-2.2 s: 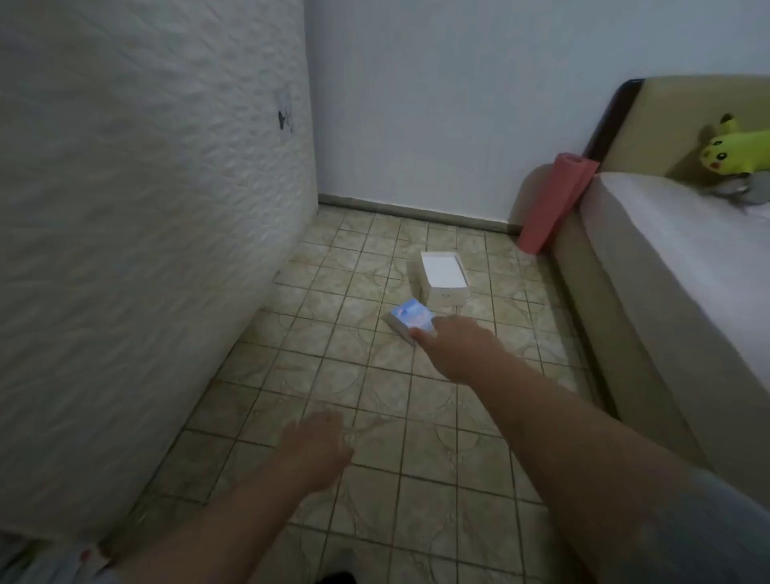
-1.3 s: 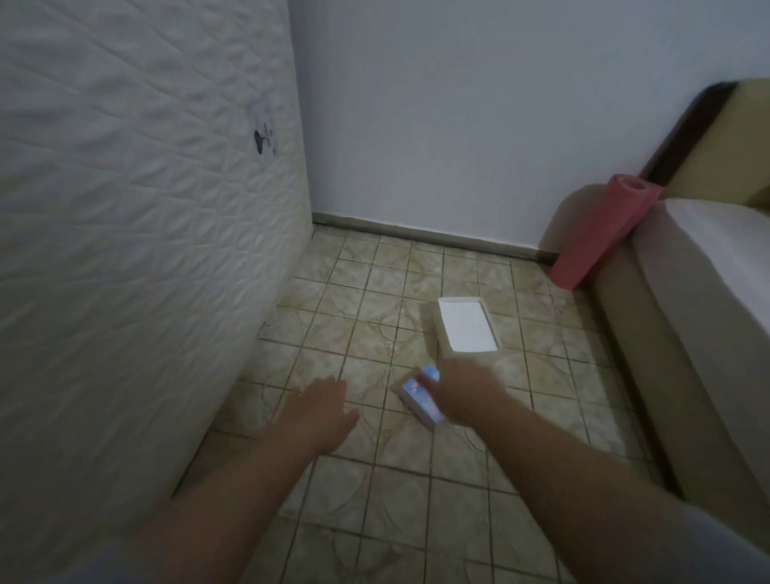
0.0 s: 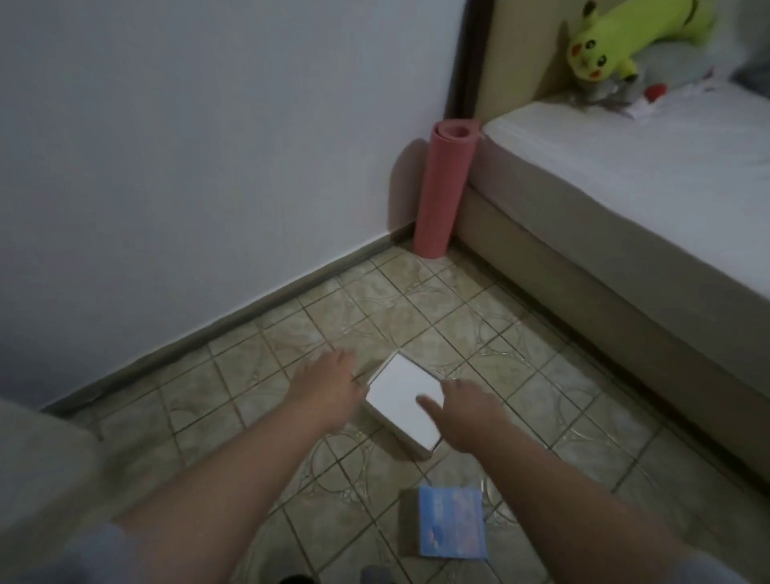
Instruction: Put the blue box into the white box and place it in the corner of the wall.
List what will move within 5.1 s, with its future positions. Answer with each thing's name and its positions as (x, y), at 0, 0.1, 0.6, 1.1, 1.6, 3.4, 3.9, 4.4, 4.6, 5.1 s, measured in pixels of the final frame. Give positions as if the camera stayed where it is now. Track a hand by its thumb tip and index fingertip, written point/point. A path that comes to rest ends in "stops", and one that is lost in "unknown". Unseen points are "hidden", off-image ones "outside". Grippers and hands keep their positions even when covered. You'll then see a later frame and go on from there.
white cardboard box: (404, 401) (404, 401) (404, 401) (404, 401) (412, 399) (167, 358) (159, 383) (163, 388) (172, 383) (172, 383)
left hand: (367, 380)/(352, 342) (375, 388)/(366, 352) (371, 299)/(374, 276) (388, 357)/(390, 332) (385, 372)/(386, 351) (114, 380)/(98, 359) unknown
right hand: (418, 393)/(444, 386) (433, 345)/(458, 342) (443, 355)/(465, 359) (445, 407)/(474, 404) (448, 421)/(470, 414) (218, 328)/(214, 320) (207, 353)/(205, 343) (207, 357)/(215, 343) (262, 334)/(264, 317) (495, 459)/(514, 453)

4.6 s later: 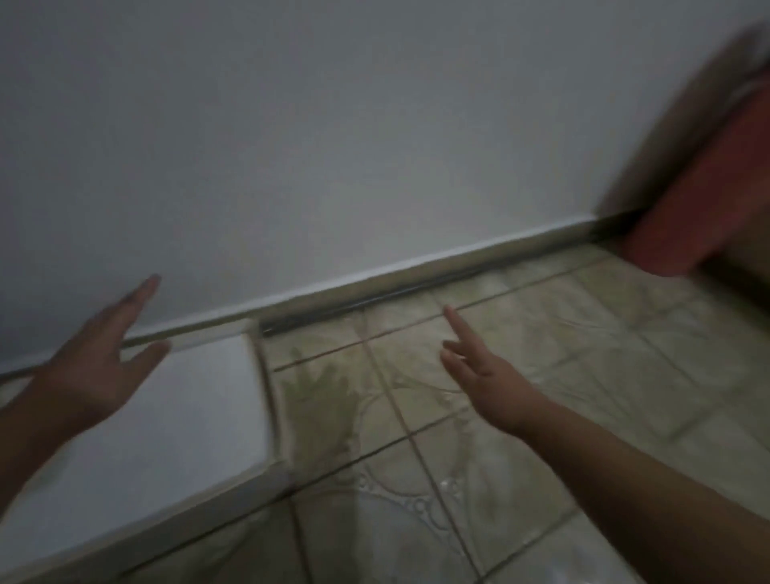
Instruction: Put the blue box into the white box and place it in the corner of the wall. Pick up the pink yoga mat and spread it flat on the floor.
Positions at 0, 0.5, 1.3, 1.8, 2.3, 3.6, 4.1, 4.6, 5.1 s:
small blue printed box: outside outside outside outside outside (100, 425) (85, 347) (85, 347) hidden
left hand: (164, 342)/(155, 275) outside outside outside (725, 388)/(702, 273) (100, 421)/(58, 381) (278, 335)/(247, 301) unknown

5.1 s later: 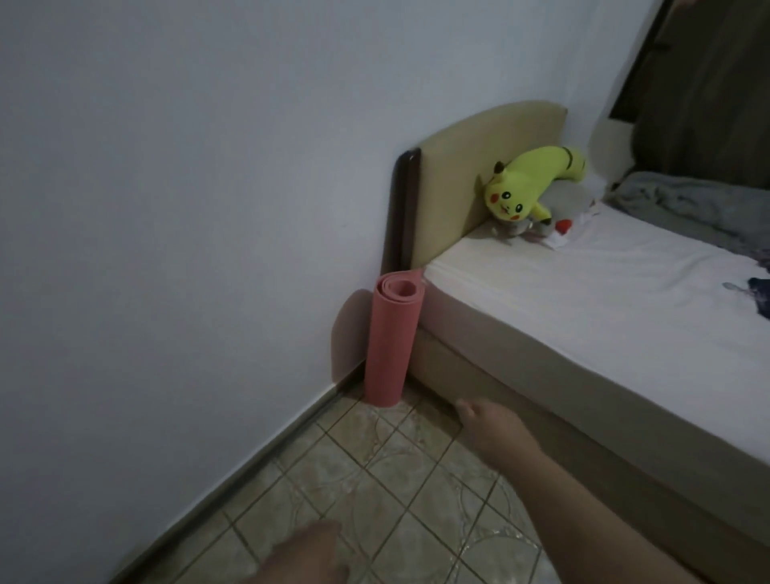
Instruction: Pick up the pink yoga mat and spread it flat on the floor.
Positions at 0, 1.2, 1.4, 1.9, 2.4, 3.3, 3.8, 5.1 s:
pink yoga mat: (392, 337) (392, 337) (395, 353) (392, 375) (411, 397) (520, 490) outside outside
left hand: (354, 527)/(350, 492) (383, 299)/(377, 294) (391, 268)/(383, 251) (392, 292)/(392, 277) (414, 309)/(418, 296) (520, 460)/(553, 436) outside outside
right hand: (458, 397)/(463, 412) (420, 245)/(421, 248) (413, 265)/(417, 254) (416, 291)/(414, 277) (445, 312)/(440, 299) (612, 513)/(595, 459) outside outside

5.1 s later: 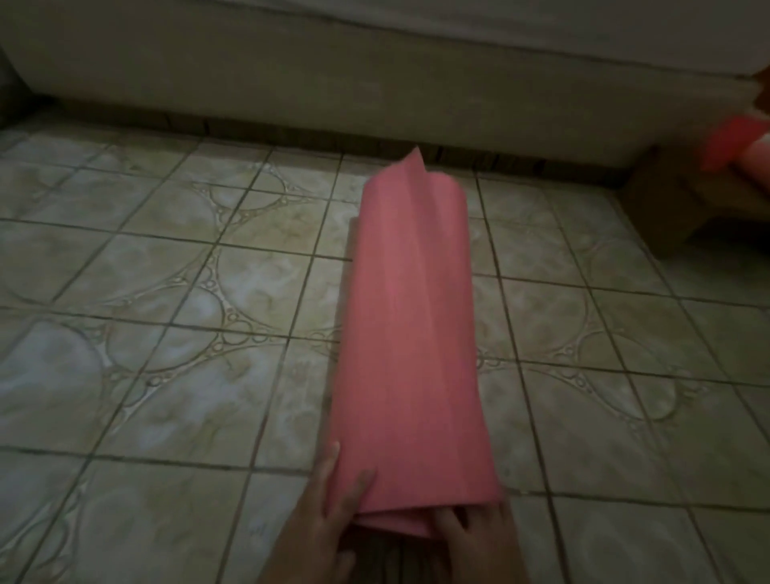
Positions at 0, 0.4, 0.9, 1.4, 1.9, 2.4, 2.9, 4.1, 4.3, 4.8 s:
pink yoga mat: (413, 343) (427, 335) (382, 349) (372, 354) (367, 356) (315, 367) (317, 371) (298, 376) (303, 376) (269, 370)
left hand: outside/(380, 467) (464, 539)/(452, 404) (276, 405)/(253, 358) (219, 490)/(160, 441) (366, 449)/(335, 393) (297, 474)/(257, 413) (377, 451)/(341, 393) (367, 460)/(329, 397) (378, 477)/(334, 398) (311, 481)/(269, 396)
right hand: (425, 535)/(409, 490) (418, 525)/(495, 408) (410, 540)/(418, 438) (422, 538)/(436, 434) (371, 471)/(393, 390) (386, 514)/(429, 380) (392, 428)/(451, 356) (504, 398)/(524, 363) (445, 429)/(503, 353) (403, 447)/(435, 359)

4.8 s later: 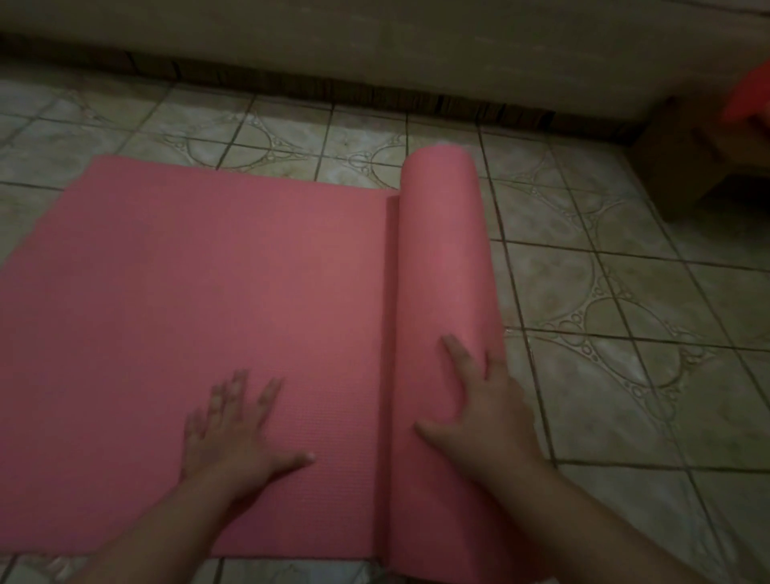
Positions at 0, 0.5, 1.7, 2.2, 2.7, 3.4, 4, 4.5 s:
pink yoga mat: (265, 343) (277, 345) (267, 343) (280, 347) (242, 349) (300, 356) (327, 364) (311, 362)
left hand: (315, 455)/(266, 369) (333, 449)/(280, 370) (293, 430)/(247, 367) (348, 425)/(321, 363) (262, 414)/(233, 361) (341, 464)/(306, 374) (336, 429)/(296, 362) (301, 436)/(263, 363)
right hand: (411, 421)/(444, 329) (528, 405)/(559, 356) (509, 424)/(526, 346) (482, 413)/(536, 350) (439, 396)/(493, 323) (535, 404)/(578, 349) (598, 382)/(636, 359) (521, 425)/(549, 331)

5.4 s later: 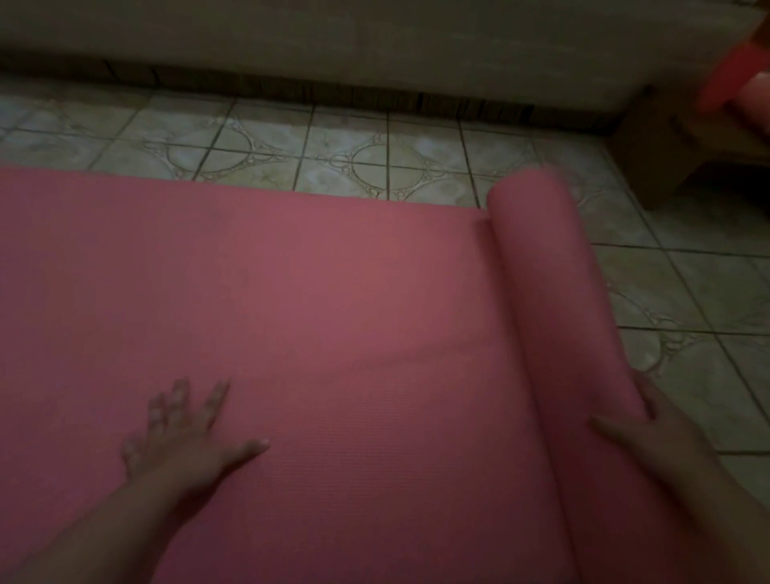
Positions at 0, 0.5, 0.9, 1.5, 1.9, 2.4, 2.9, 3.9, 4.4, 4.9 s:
pink yoga mat: (313, 373) (346, 378) (354, 374) (374, 374) (360, 375) (361, 378) (370, 384) (351, 386) (363, 386) (369, 376)
left hand: (265, 441)/(218, 373) (290, 447)/(247, 376) (315, 450)/(266, 375) (317, 449)/(267, 376) (318, 449)/(272, 378) (375, 462)/(322, 386) (317, 430)/(279, 368) (324, 425)/(287, 371) (325, 426)/(289, 372) (333, 411)/(299, 359)
right hand: (587, 419)/(628, 368) (649, 414)/(695, 405) (604, 467)/(658, 410) (485, 402)/(507, 371) (390, 432)/(416, 376) (443, 442)/(467, 384) (446, 441)/(470, 384) (434, 449)/(455, 387) (444, 501)/(467, 435) (459, 475)/(475, 418)

